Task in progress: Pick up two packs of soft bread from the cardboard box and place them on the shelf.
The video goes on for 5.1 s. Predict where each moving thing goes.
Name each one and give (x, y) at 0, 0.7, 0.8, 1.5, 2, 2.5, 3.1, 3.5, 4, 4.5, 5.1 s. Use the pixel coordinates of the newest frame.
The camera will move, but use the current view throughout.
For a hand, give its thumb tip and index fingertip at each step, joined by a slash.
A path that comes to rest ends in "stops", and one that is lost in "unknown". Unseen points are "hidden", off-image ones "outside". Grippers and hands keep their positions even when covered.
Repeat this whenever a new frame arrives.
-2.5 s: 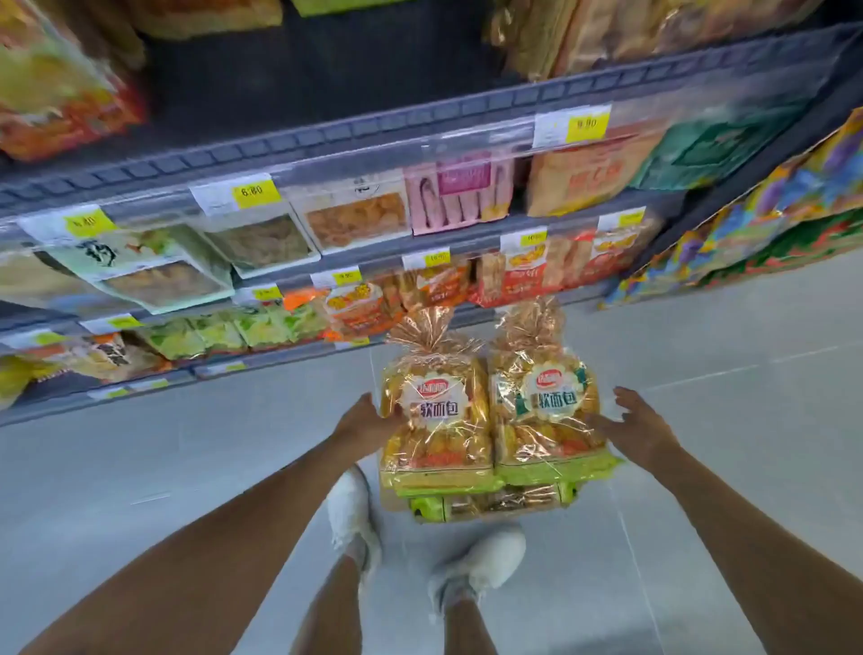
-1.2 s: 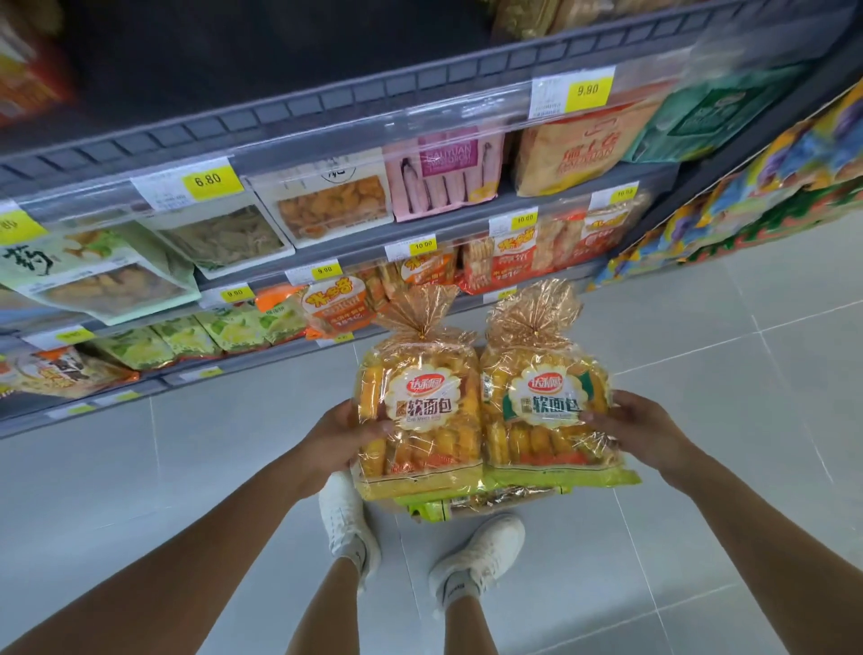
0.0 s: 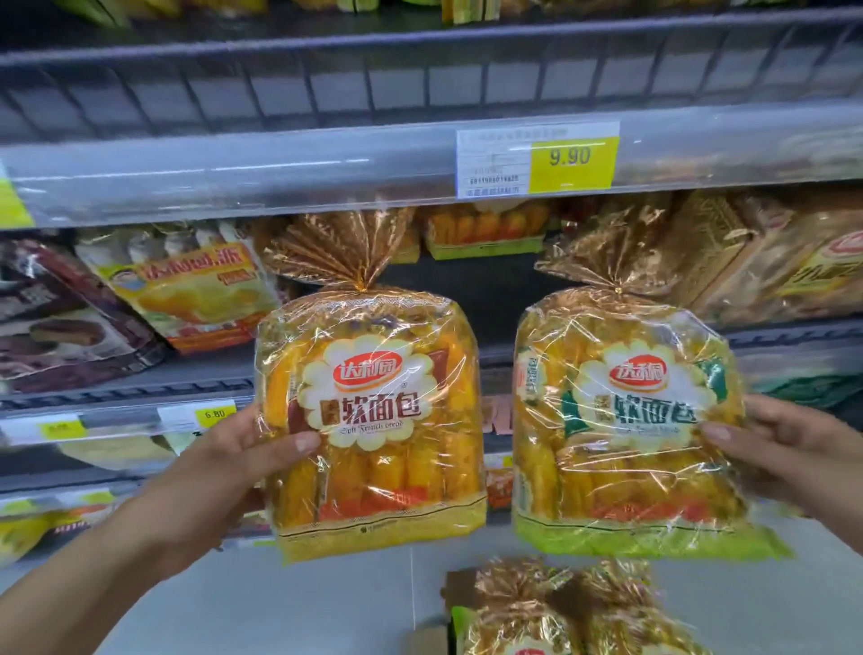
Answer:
yellow-trimmed soft bread bag: (371, 416) (297, 439) (294, 438) (313, 413) (357, 351) (376, 263) (372, 246) (368, 235) (358, 249) stops
green-trimmed soft bread bag: (628, 416) (508, 233) (509, 227) (507, 232) stops
green-trimmed soft bread bag: (519, 632) (519, 632) (519, 632) (519, 632) (519, 632) (519, 632) (519, 632) (519, 632) (519, 632) (519, 632) outside
green-trimmed soft bread bag: (641, 632) (641, 632) (641, 632) (641, 632) (641, 632) (641, 632) (641, 632) (641, 632) (641, 632) (641, 632) outside
left hand: (333, 452)/(337, 411) (246, 457)/(255, 432) (230, 463)/(251, 430) (248, 434)/(264, 407) (285, 374)/(306, 365) (295, 300)/(295, 273) (305, 304)/(301, 260) (323, 290)/(320, 255) (347, 299)/(335, 281) (471, 495)/(495, 443) outside
right hand: (714, 450)/(687, 415) (550, 211)/(555, 207) (545, 212)/(546, 199) (535, 215)/(559, 214) (461, 318)/(454, 332) (428, 280)/(434, 258) (390, 279)/(419, 249) (380, 269)/(417, 242) (415, 287)/(423, 272) (627, 502)/(625, 467) outside

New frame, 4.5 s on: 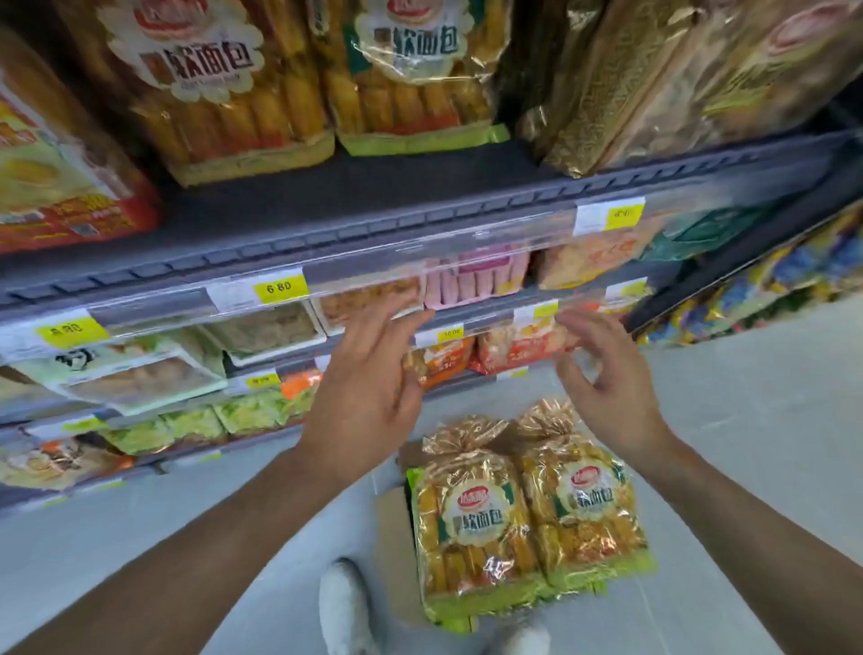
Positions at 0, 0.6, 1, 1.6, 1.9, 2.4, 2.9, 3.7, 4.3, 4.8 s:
green-trimmed soft bread bag: (473, 529) (485, 528) (491, 531) (498, 531) (498, 519) (466, 429) (367, 371) (267, 393) (259, 380) (210, 289)
green-trimmed soft bread bag: (584, 511) (589, 507) (596, 519) (608, 530) (615, 521) (628, 439) (614, 226) (468, 50) (445, 81) (446, 73)
left hand: (405, 370)/(425, 312) (477, 537)/(448, 522) (472, 524)/(446, 508) (491, 534)/(453, 486) (475, 525)/(464, 477) (424, 443)/(417, 392) (304, 401)/(306, 341) (225, 425)/(202, 347) (199, 418)/(191, 343) (130, 341)/(146, 267)
right hand: (560, 351)/(557, 319) (611, 523)/(654, 495) (611, 516)/(635, 507) (621, 532)/(629, 535) (632, 528)/(640, 522) (658, 458)/(655, 432) (668, 243)/(664, 242) (523, 25)/(533, 11) (478, 64)/(523, 55) (338, 286)/(341, 256)

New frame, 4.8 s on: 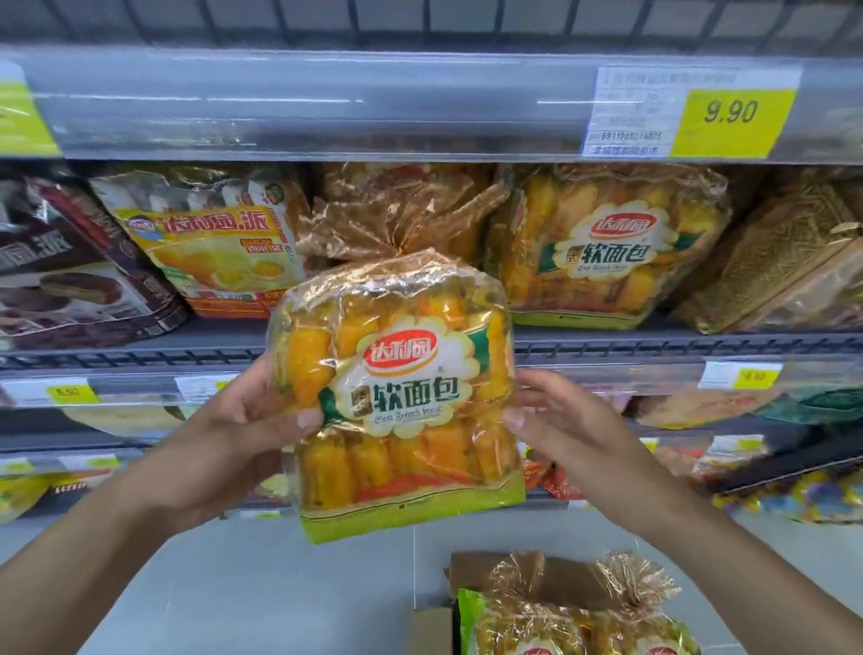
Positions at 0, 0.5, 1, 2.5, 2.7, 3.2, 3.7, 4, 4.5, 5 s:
green-trimmed soft bread bag: (401, 398) (419, 260) (414, 229) (391, 250) stops
green-trimmed soft bread bag: (529, 632) (529, 632) (529, 632) (529, 632) (529, 632) outside outside outside outside (520, 615)
green-trimmed soft bread bag: (645, 637) (645, 637) (645, 637) (645, 637) (645, 637) outside outside outside outside (706, 651)
left hand: (329, 429)/(340, 362) (317, 287)/(323, 263) (334, 266)/(328, 235) (485, 498)/(473, 431) (515, 594)/(501, 516) outside outside outside outside/(505, 652) (495, 618)/(484, 574)
right hand: (497, 412)/(493, 379) (489, 271)/(494, 245) (462, 247)/(488, 212) (565, 504)/(581, 444) (619, 609)/(634, 545) outside outside outside outside outside/(736, 643)

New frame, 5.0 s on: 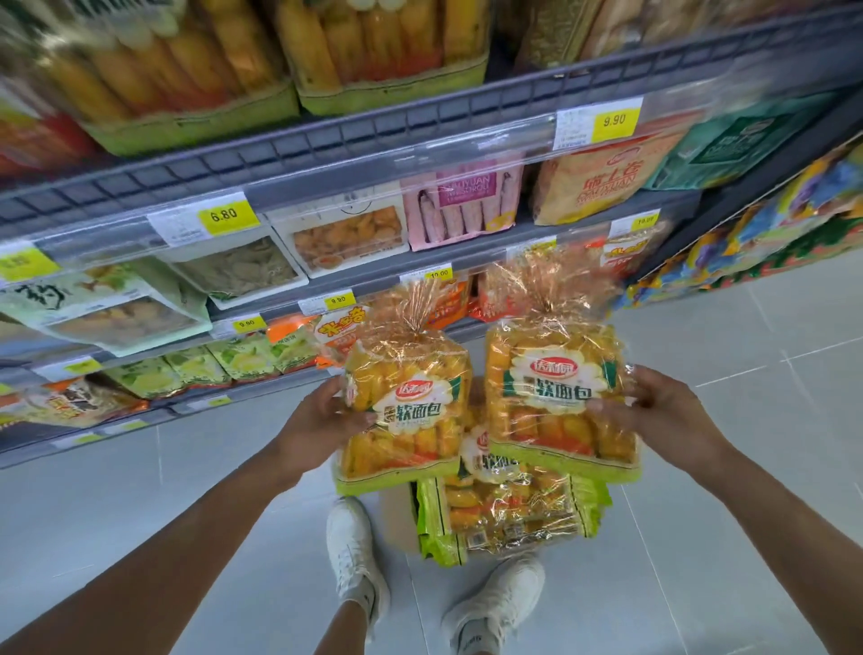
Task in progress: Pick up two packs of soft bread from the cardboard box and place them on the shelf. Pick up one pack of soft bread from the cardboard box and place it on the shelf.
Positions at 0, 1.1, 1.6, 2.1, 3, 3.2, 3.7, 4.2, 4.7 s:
green-trimmed soft bread bag: (405, 411) (312, 400) (293, 403) (270, 331) (140, 37) (165, 28) (194, 53) (176, 101) (176, 101)
green-trimmed soft bread bag: (558, 394) outside outside outside stops
left hand: (383, 418)/(375, 389) (258, 404)/(242, 373) (234, 411)/(210, 362) (155, 353)/(158, 296) outside outside (25, 59)/(1, 28) (119, 228)/(11, 153) (385, 422)/(362, 373)
right hand: (586, 405)/(597, 386) outside outside (461, 35)/(510, 31) (196, 46)/outside (181, 75)/(240, 5) (199, 123)/(267, 41) (325, 238)/(333, 169) (549, 425)/(567, 391)

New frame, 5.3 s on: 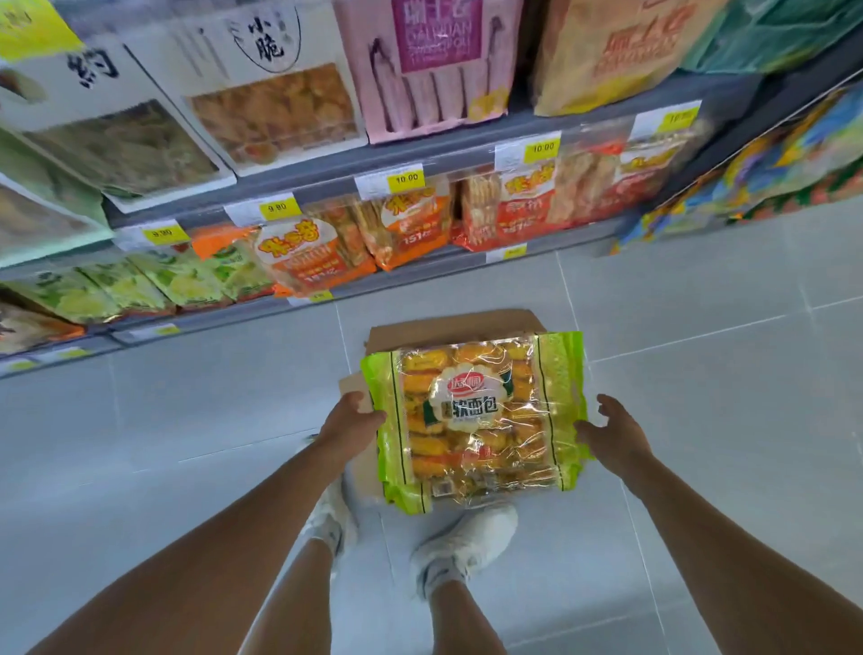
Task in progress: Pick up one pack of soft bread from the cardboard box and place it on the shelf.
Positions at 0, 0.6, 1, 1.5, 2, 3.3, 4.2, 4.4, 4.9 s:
flat green-edged soft bread pack: (473, 416) (475, 415) (474, 413) (553, 337) hidden hidden hidden hidden hidden
left hand: (386, 413)/(361, 394) (408, 426)/(392, 412) (400, 421)/(382, 400) (250, 359)/(305, 319) unknown
right hand: (576, 428)/(596, 398) (564, 414)/(563, 408) (577, 424)/(572, 418) (810, 411)/(777, 422) unknown

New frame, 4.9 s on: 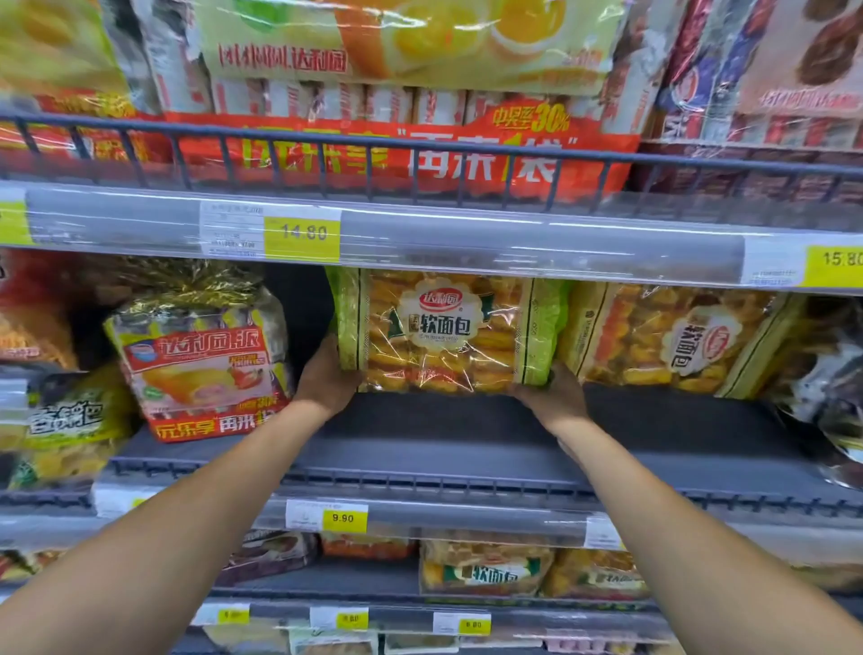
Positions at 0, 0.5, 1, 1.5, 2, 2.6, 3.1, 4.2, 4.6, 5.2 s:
flat green-edged soft bread pack: (445, 331) (445, 330) (446, 329) (441, 348) stops
left hand: (368, 371)/(356, 344) (375, 364)/(362, 343) (379, 394)/(357, 376) (541, 633)/(510, 537) outside outside outside outside outside outside
right hand: (506, 388)/(521, 366) (498, 377)/(527, 362) (532, 405)/(547, 382) (706, 637)/(706, 544) outside outside outside outside outside outside

